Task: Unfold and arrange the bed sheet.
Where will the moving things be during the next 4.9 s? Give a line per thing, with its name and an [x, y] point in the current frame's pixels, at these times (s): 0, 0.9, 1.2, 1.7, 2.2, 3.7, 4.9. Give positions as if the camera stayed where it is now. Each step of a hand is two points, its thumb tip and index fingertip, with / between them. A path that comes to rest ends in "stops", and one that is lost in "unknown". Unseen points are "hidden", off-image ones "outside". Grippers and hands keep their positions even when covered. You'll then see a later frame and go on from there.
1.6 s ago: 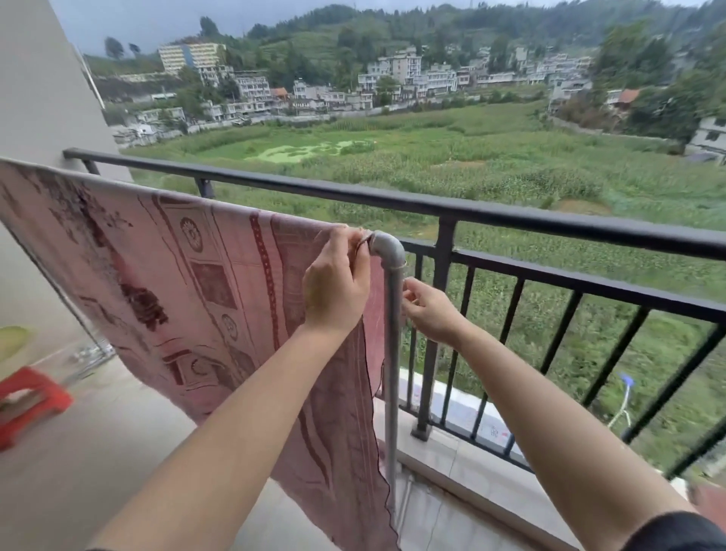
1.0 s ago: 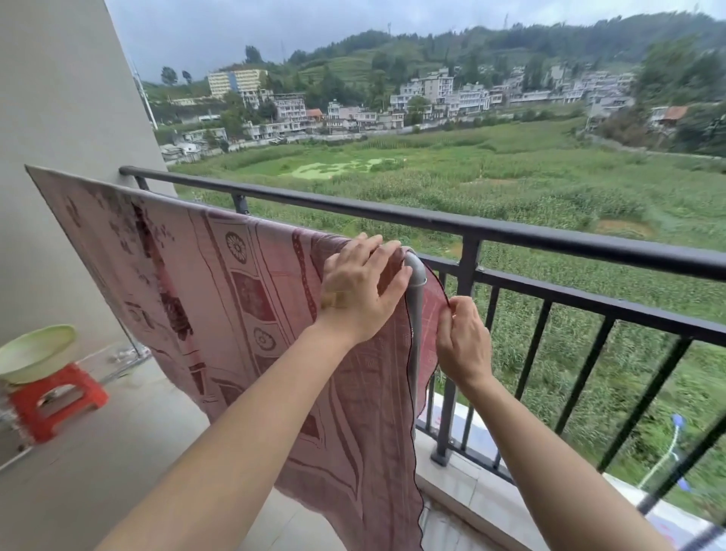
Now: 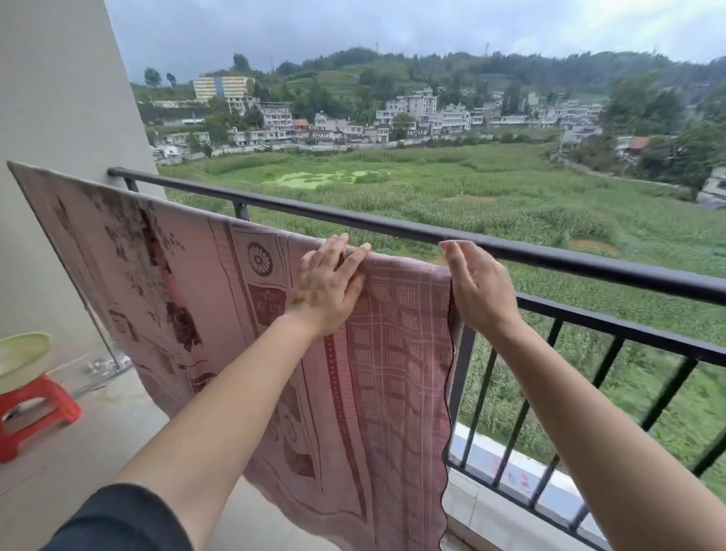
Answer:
pink floral bed sheet: [227, 329] [145, 296] [150, 274] [140, 256] [110, 256] [79, 220] [43, 213]
left hand: [359, 276]/[361, 247] [133, 262]/[124, 236] [117, 234]/[114, 211] [127, 194]/[136, 194] [98, 191]/[108, 187] [40, 165]/[49, 175] [8, 164]/[16, 171]
right hand: [451, 243]/[440, 248] [197, 236]/[216, 210] [157, 212]/[171, 193] [150, 205]/[163, 210] [146, 192]/[170, 213] [62, 171]/[72, 184] [16, 166]/[34, 170]

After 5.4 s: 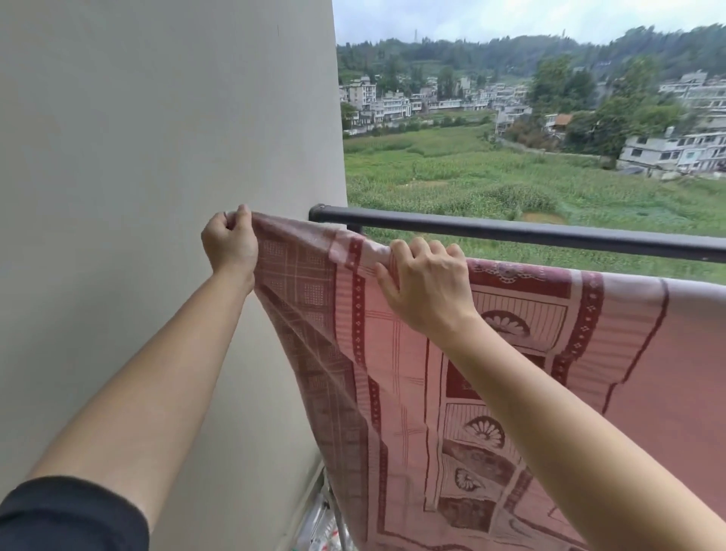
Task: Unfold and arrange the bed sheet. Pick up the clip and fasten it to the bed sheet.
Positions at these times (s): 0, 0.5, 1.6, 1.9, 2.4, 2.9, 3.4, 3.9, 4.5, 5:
pink floral bed sheet: [544, 409] [580, 407] outside stops
left hand: [244, 209]/[245, 229] [359, 228]/[353, 247] outside outside unknown
right hand: [381, 262]/[405, 261] [392, 259]/[413, 260] outside outside unknown

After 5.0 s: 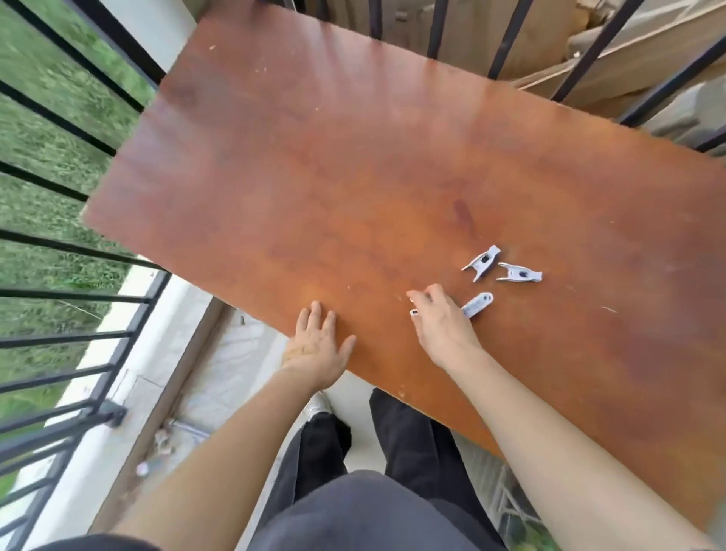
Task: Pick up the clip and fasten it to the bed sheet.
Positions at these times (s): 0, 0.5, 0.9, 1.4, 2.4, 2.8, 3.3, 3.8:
light gray clothes clip: [417, 311] [307, 328] outside outside outside outside outside outside
left hand: [352, 333]/[328, 308] [234, 385]/[215, 357] outside outside outside outside unknown
right hand: [419, 312]/[413, 294] [296, 332]/[317, 322] outside outside outside outside outside outside

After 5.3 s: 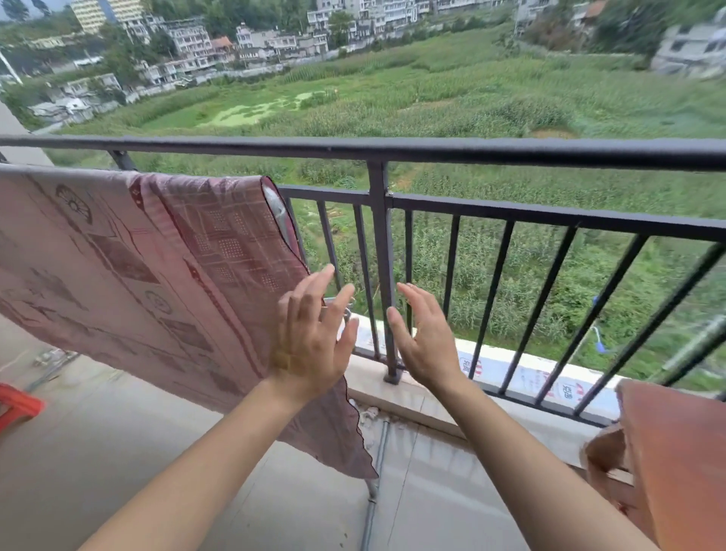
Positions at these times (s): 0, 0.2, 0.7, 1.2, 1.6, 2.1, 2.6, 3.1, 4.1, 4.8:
pink floral bed sheet: [147, 301] [147, 301] [147, 301] [147, 301] [147, 301] [147, 301] [147, 301] [277, 340] [259, 352] [350, 446]
light gray clothes clip: hidden hidden outside outside outside outside [430, 436] [411, 417] [370, 420] [388, 434]
left hand: [352, 316]/[346, 286] [416, 370]/[406, 326] outside outside outside outside/[546, 515] [362, 468]/[355, 450] [359, 399]/[355, 385] [356, 402]/[360, 405] [396, 406]/[385, 380]
right hand: [391, 309]/[398, 284] [461, 376]/[482, 345] outside outside outside outside [434, 455]/[442, 443] [412, 432]/[415, 421] [369, 426]/[369, 421] [461, 414]/[482, 386]

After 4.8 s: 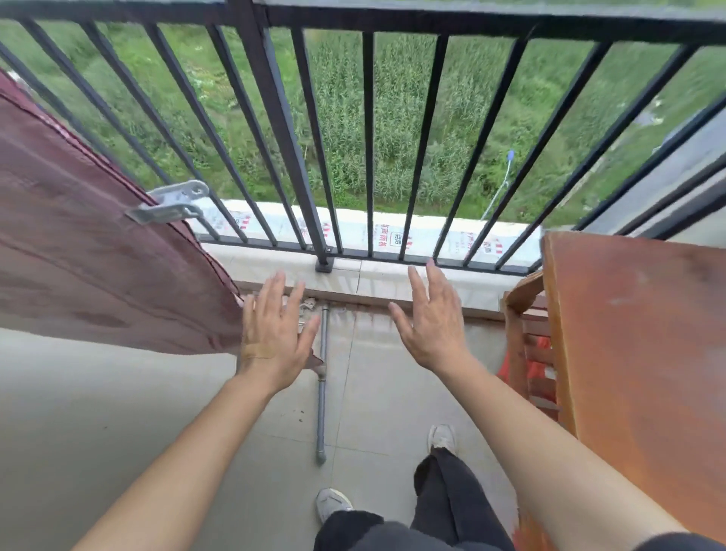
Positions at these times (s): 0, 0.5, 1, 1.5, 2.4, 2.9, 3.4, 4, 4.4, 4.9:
light gray clothes clip: [309, 347] [330, 373] hidden hidden hidden hidden hidden hidden hidden hidden
light gray clothes clip: outside outside outside outside [251, 402] outside outside outside outside outside
left hand: [314, 314]/[298, 284] [590, 408]/[569, 342] outside outside [74, 481]/[6, 444] outside outside outside outside outside
right hand: [393, 304]/[414, 268] [685, 503]/outside outside outside [219, 425]/[225, 401] outside outside outside outside outside

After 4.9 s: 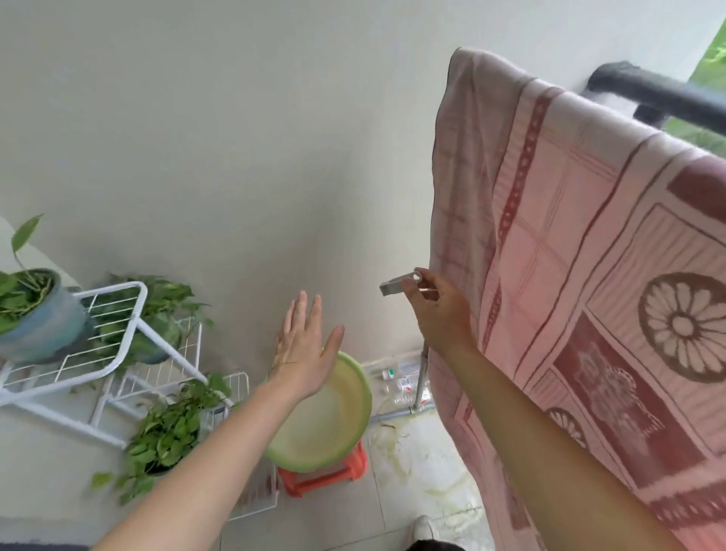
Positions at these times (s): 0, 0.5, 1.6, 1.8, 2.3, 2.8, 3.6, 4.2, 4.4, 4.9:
pink floral bed sheet: [590, 318] [590, 318] [477, 211] [480, 211] [484, 232] [480, 256] [493, 267] [523, 271] stops
light gray clothes clip: [400, 284] [427, 240] [425, 226] [418, 198] [434, 123] [416, 105] [424, 148] [436, 156] stops
left hand: [338, 326]/[315, 294] [408, 278]/[394, 243] [422, 236]/[423, 229] [435, 217]/[449, 212] [445, 192]/[455, 195] [447, 193]/[455, 188] [441, 176]/[458, 182] [430, 180]/[439, 187] [385, 176]/[390, 186] [408, 283]/[410, 262]
right hand: [407, 278]/[410, 272] [437, 239]/[437, 231] [424, 226]/[435, 219] [418, 193]/[433, 186] [432, 113]/[450, 99] [399, 95]/[416, 84] [408, 142]/[411, 135] [400, 115]/[413, 103] [394, 122]/[399, 106] [460, 347]/[496, 323]

